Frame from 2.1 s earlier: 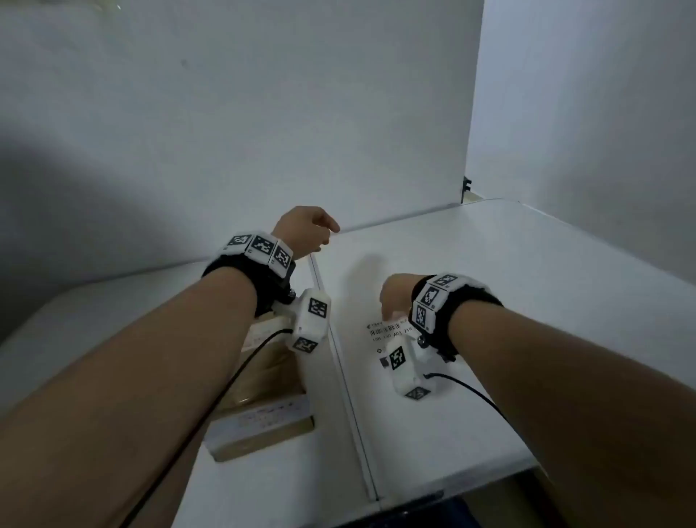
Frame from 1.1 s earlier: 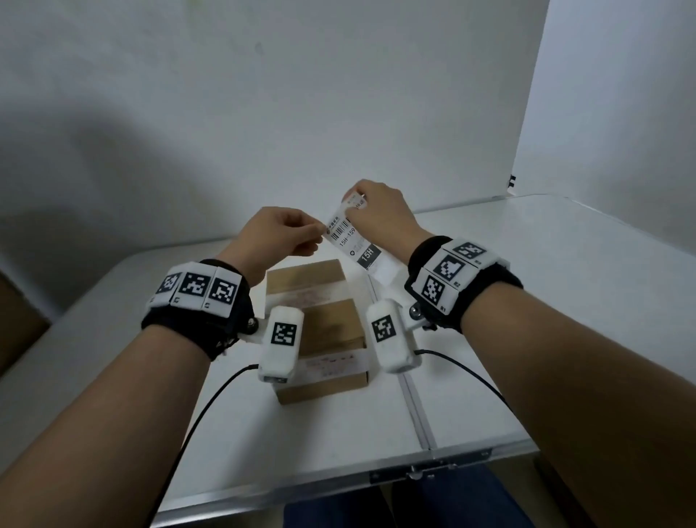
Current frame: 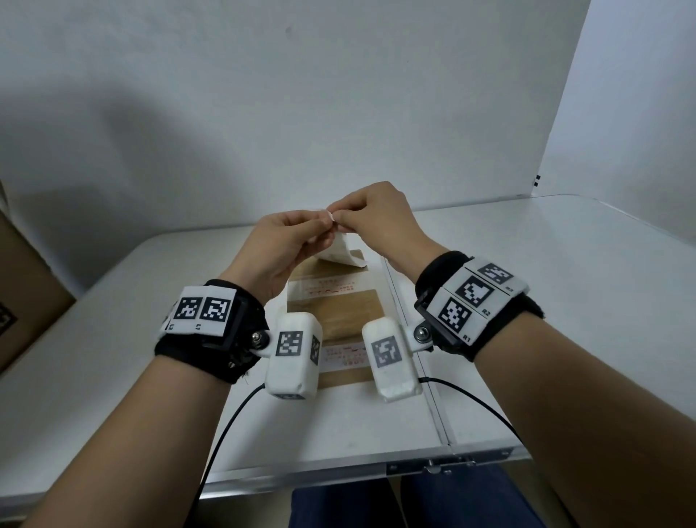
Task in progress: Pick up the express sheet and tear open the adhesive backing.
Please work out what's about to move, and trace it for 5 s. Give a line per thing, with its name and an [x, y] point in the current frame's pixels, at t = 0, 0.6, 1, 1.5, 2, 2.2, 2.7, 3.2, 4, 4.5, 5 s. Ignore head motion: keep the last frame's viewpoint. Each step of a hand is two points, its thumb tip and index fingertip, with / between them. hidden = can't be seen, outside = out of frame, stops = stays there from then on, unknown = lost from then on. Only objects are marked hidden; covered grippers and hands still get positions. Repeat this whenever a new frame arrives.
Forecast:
white printed express label: [339, 246] [337, 250] [342, 248] [342, 249] [342, 250] [342, 253] [341, 242] [335, 233] [343, 245] [348, 252] [345, 245]
left hand: [329, 222]/[334, 223] [327, 218]/[334, 224] [334, 220]/[341, 224] [332, 223]/[339, 229] [333, 227]/[338, 234] [331, 228]/[338, 231] [330, 229]/[336, 232] [333, 231]/[339, 235] [332, 232]/[334, 240] [334, 235]/[337, 242] [324, 242]/[329, 247]
right hand: [338, 216]/[326, 215] [335, 220]/[331, 218] [344, 217]/[338, 218] [343, 219]/[337, 224] [345, 220]/[339, 226] [341, 222]/[336, 223] [339, 226]/[333, 224] [343, 225]/[334, 225] [337, 224]/[336, 227] [343, 229]/[336, 236] [359, 225]/[352, 229]

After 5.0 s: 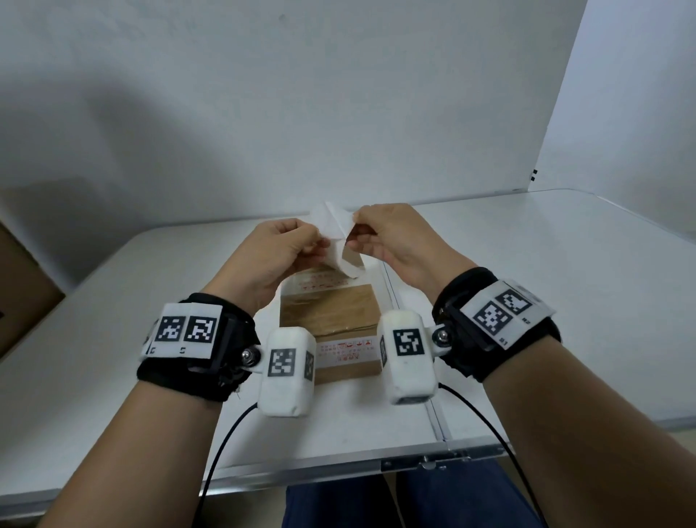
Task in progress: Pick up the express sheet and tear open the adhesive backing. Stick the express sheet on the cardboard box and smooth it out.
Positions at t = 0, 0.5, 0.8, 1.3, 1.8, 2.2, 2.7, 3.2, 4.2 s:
white printed express label: [339, 238] [342, 242] [355, 259] [355, 267] [350, 212] [387, 216] [364, 216] [353, 207] [343, 246]
translucent white backing paper: hidden hidden hidden [326, 242] [291, 210] [252, 231] hidden hidden hidden
left hand: [318, 236]/[324, 240] [329, 214]/[321, 227] [343, 216]/[336, 224] [335, 209]/[336, 224] [270, 197]/[267, 206] [223, 245]/[218, 248] [232, 250]/[213, 231] [353, 196]/[352, 192] [346, 248]/[347, 228]
right hand: [354, 218]/[347, 222] [349, 216]/[333, 226] [335, 199]/[334, 223] [340, 215]/[348, 239] [375, 203]/[366, 209] [406, 212]/[401, 214] [384, 206]/[373, 211] [373, 178]/[363, 200] [353, 235]/[352, 220]

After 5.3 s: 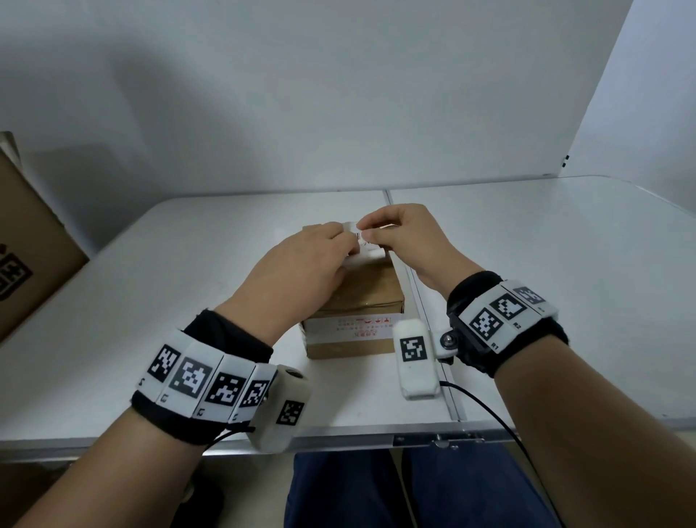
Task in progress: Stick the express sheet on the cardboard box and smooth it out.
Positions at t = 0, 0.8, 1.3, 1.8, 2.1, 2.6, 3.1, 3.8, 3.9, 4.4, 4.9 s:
white printed express label: [363, 243] [364, 246] [359, 241] [360, 250] [356, 249] [353, 253] [353, 253] [358, 257] [358, 257] [353, 260] [351, 260]
left hand: [339, 264]/[351, 253] [349, 269]/[363, 256] [351, 265]/[351, 259] [351, 275]/[355, 270] [357, 281]/[360, 282] [351, 280]/[364, 280] [348, 279]/[362, 279] [336, 258]/[351, 266] [341, 265]/[353, 264] [345, 270]/[347, 254] [335, 273]/[339, 251]
right hand: [364, 235]/[358, 227] [368, 234]/[363, 229] [374, 229]/[368, 223] [368, 234]/[360, 227] [368, 234]/[361, 225] [366, 235]/[358, 225] [366, 236]/[357, 227] [364, 238]/[359, 231] [366, 237]/[360, 230] [351, 243]/[344, 250] [359, 239]/[343, 238]

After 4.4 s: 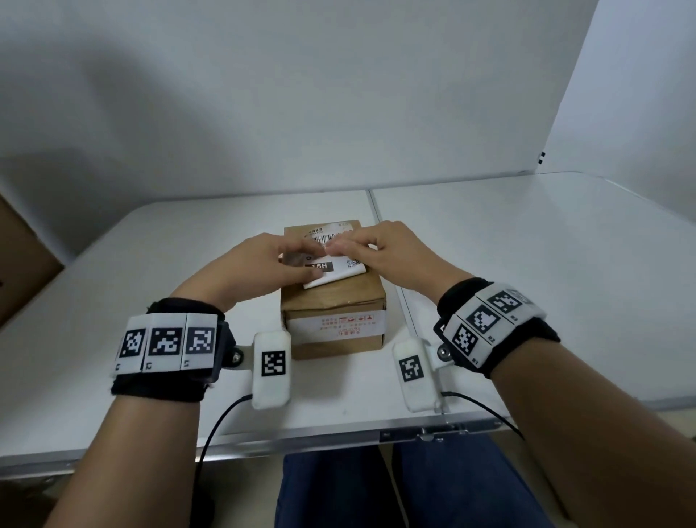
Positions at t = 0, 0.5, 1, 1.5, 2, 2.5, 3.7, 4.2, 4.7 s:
white printed express label: [335, 259] [333, 259] [335, 257] [332, 254] [325, 261] [323, 261] [334, 239] [333, 231] [336, 230]
small taped cardboard box: [332, 288] [332, 288] [332, 288] [332, 288] [332, 288] [332, 288] [335, 268] [334, 260] [335, 257]
left hand: [326, 269]/[328, 253] [317, 273]/[321, 251] [320, 271]/[322, 250] [315, 270]/[321, 247] [309, 275]/[302, 245] [310, 272]/[299, 240] [304, 240]/[300, 223] [308, 226]/[308, 216] [325, 276]/[313, 226]
right hand: [332, 242]/[326, 250] [341, 238]/[325, 238] [351, 232]/[343, 228] [360, 220]/[374, 242] [308, 225]/[300, 244] [304, 229]/[298, 234] [350, 229]/[338, 252] [355, 271]/[341, 240] [365, 274]/[342, 239]

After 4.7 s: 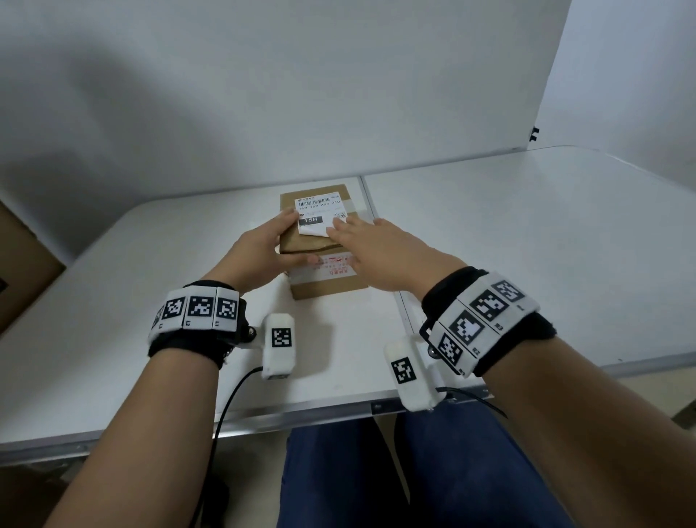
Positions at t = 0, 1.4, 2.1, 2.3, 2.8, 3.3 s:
left hand: [314, 260]/[300, 211] [314, 259]/[304, 211] [313, 261]/[300, 212] [313, 262]/[308, 210] [319, 224]/[316, 216] [311, 231]/[313, 210]
right hand: [351, 254]/[327, 222] [320, 268]/[299, 227] [345, 258]/[322, 229] [348, 253]/[326, 228] [365, 237]/[341, 231] [365, 228]/[343, 231]

